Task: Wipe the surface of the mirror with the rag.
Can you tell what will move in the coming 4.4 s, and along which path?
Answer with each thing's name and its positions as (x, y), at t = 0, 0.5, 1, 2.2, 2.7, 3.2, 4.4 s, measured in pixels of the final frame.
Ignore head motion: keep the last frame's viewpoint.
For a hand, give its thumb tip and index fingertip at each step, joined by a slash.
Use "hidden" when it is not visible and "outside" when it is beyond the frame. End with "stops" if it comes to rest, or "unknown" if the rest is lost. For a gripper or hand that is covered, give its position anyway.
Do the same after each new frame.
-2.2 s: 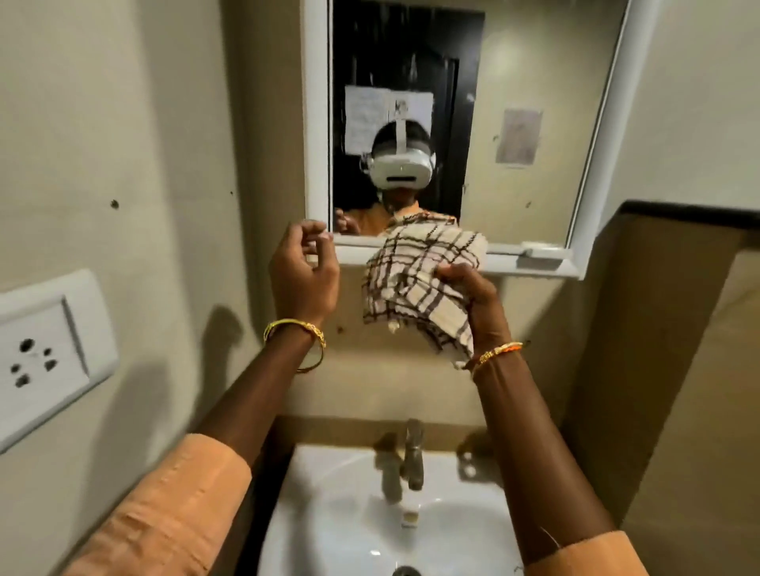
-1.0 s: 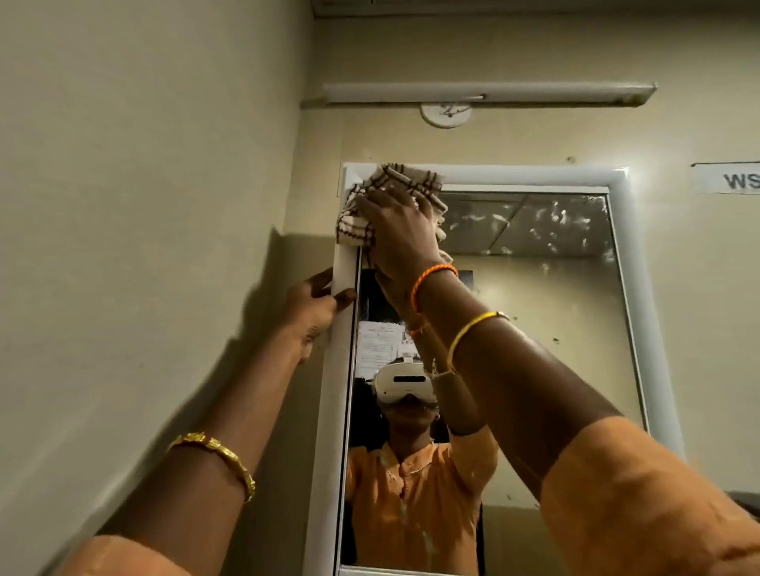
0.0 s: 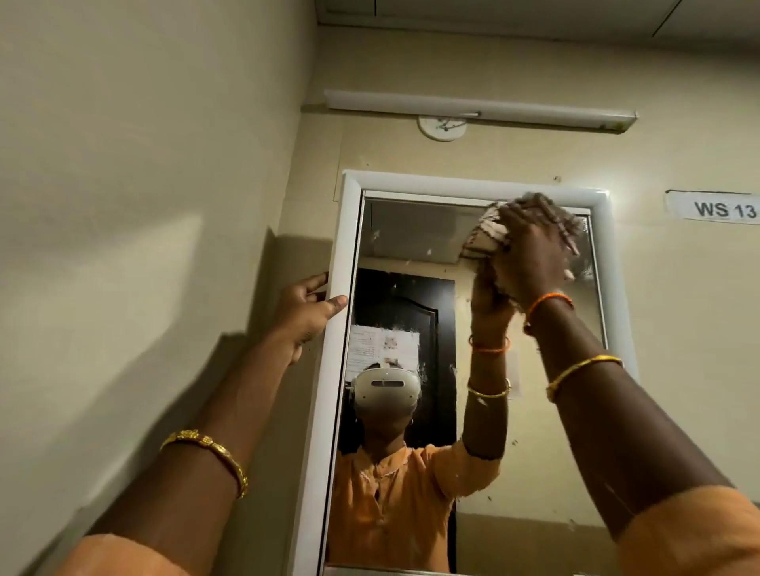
checkered rag: (522, 229) (394, 214) (555, 234) (601, 322) (492, 255) (491, 256) (377, 259)
left hand: (346, 296)/(325, 273) (344, 297)/(328, 272) (339, 297)/(331, 273) (341, 303)/(329, 274) (341, 308)/(328, 275) (344, 307)/(329, 273) (330, 332)/(325, 295)
right hand: (505, 245)/(497, 206) (376, 236)/(364, 218) (537, 247)/(525, 211) (565, 350)/(590, 290) (464, 284)/(464, 234) (444, 266)/(480, 223) (354, 294)/(349, 235)

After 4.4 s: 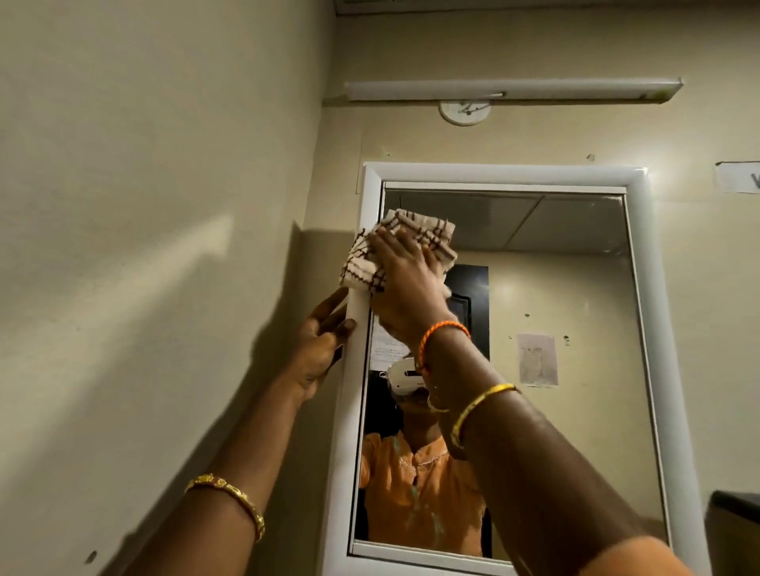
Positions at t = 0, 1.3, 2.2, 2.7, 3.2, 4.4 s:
checkered rag: (398, 249) (390, 275) (620, 299) (617, 316) (578, 316) (383, 302)
left hand: (355, 322)/(349, 286) (348, 328)/(340, 296) (345, 340)/(348, 339) (349, 347)/(350, 348) (348, 353)/(352, 355) (349, 363)/(354, 347)
right hand: (376, 284)/(370, 227) (355, 317)/(367, 249) (588, 330)/(610, 262) (578, 350)/(602, 281) (509, 324)/(564, 282) (362, 345)/(366, 296)

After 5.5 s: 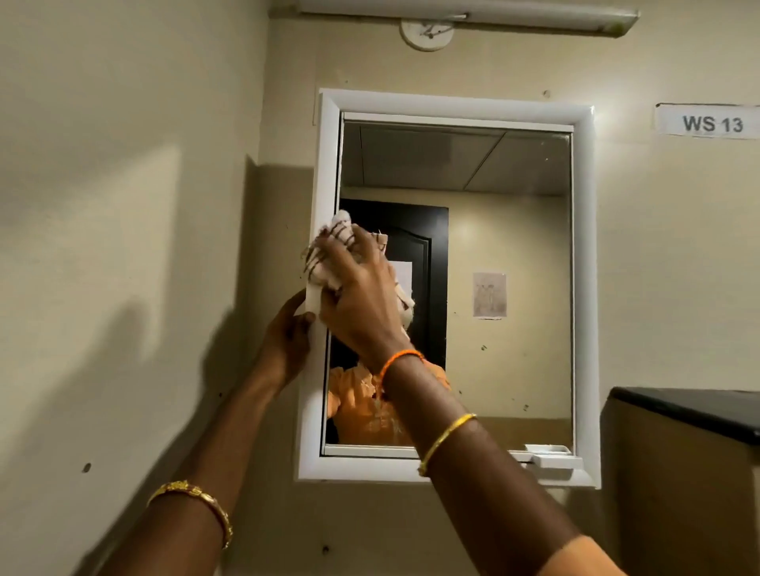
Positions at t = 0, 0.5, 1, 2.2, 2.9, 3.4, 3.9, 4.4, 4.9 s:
checkered rag: (338, 253) (441, 274) (384, 296) (556, 317) (476, 346) (468, 361) (368, 287) (353, 416) (505, 422)
left hand: (304, 318)/(305, 290) (309, 313)/(307, 292) (309, 317)/(311, 303) (304, 322)/(305, 310) (307, 324)/(318, 320) (307, 350)/(312, 343) (305, 348)/(319, 347) (307, 370)/(325, 371) (320, 387)/(317, 368)
right hand: (322, 292)/(322, 243) (403, 309)/(412, 268) (345, 320)/(365, 272) (522, 319)/(546, 283) (433, 352)/(468, 310) (428, 366)/(467, 330) (326, 302)/(346, 254) (306, 457)/(313, 399) (476, 433)/(489, 393)

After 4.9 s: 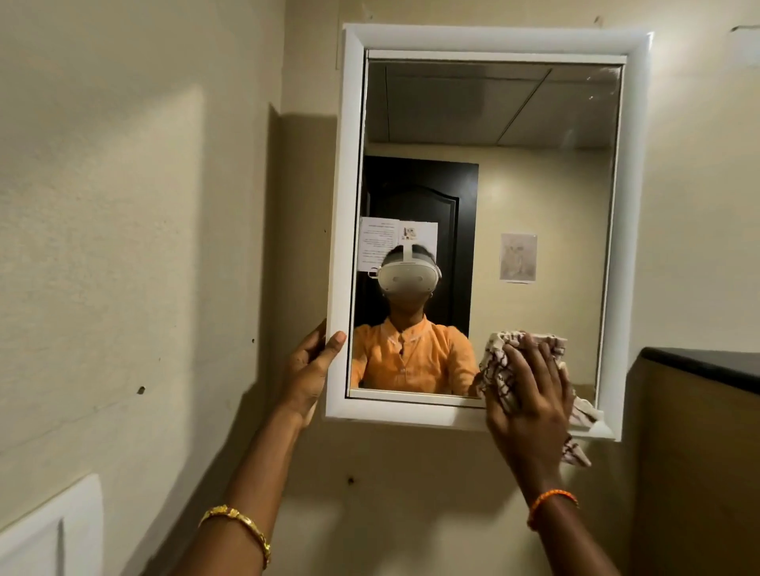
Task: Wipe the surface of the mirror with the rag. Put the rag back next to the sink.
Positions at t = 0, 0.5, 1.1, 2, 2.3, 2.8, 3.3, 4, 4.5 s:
checkered rag: (525, 374) (389, 354) (459, 363) (535, 369) (501, 387) (425, 429) (400, 515) (650, 561) outside
left hand: (344, 336)/(341, 319) (337, 338)/(341, 329) (340, 341)/(338, 332) (340, 346)/(337, 330) (342, 346)/(337, 330) (365, 379)/(383, 375) (394, 488)/(389, 471) (622, 542)/(634, 533) outside
right hand: (495, 383)/(511, 347) (351, 368)/(354, 327) (418, 378)/(433, 334) (543, 349)/(576, 365) unknown

